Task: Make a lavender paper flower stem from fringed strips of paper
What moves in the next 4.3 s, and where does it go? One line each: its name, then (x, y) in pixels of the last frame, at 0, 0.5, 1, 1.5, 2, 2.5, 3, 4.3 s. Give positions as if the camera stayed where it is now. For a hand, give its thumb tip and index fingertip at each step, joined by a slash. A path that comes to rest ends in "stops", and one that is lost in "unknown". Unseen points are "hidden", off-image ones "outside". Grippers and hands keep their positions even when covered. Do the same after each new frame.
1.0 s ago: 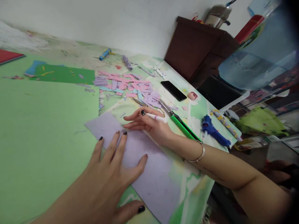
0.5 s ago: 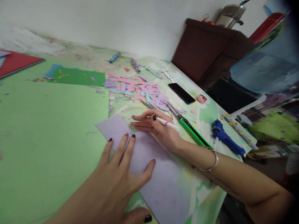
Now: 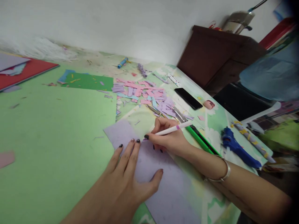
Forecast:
left hand: (145, 219)/(156, 171) (143, 200)/(156, 168) (142, 194)/(156, 167) (142, 187)/(159, 167) (141, 186)/(160, 167) (140, 185)/(160, 167) (145, 190)/(160, 166) (143, 194)/(158, 167)
right hand: (146, 136)/(155, 135) (150, 133)/(164, 137) (150, 135)/(164, 138) (150, 135)/(163, 139) (150, 135)/(163, 139) (150, 133)/(164, 138) (152, 135)/(165, 138) (149, 134)/(163, 138)

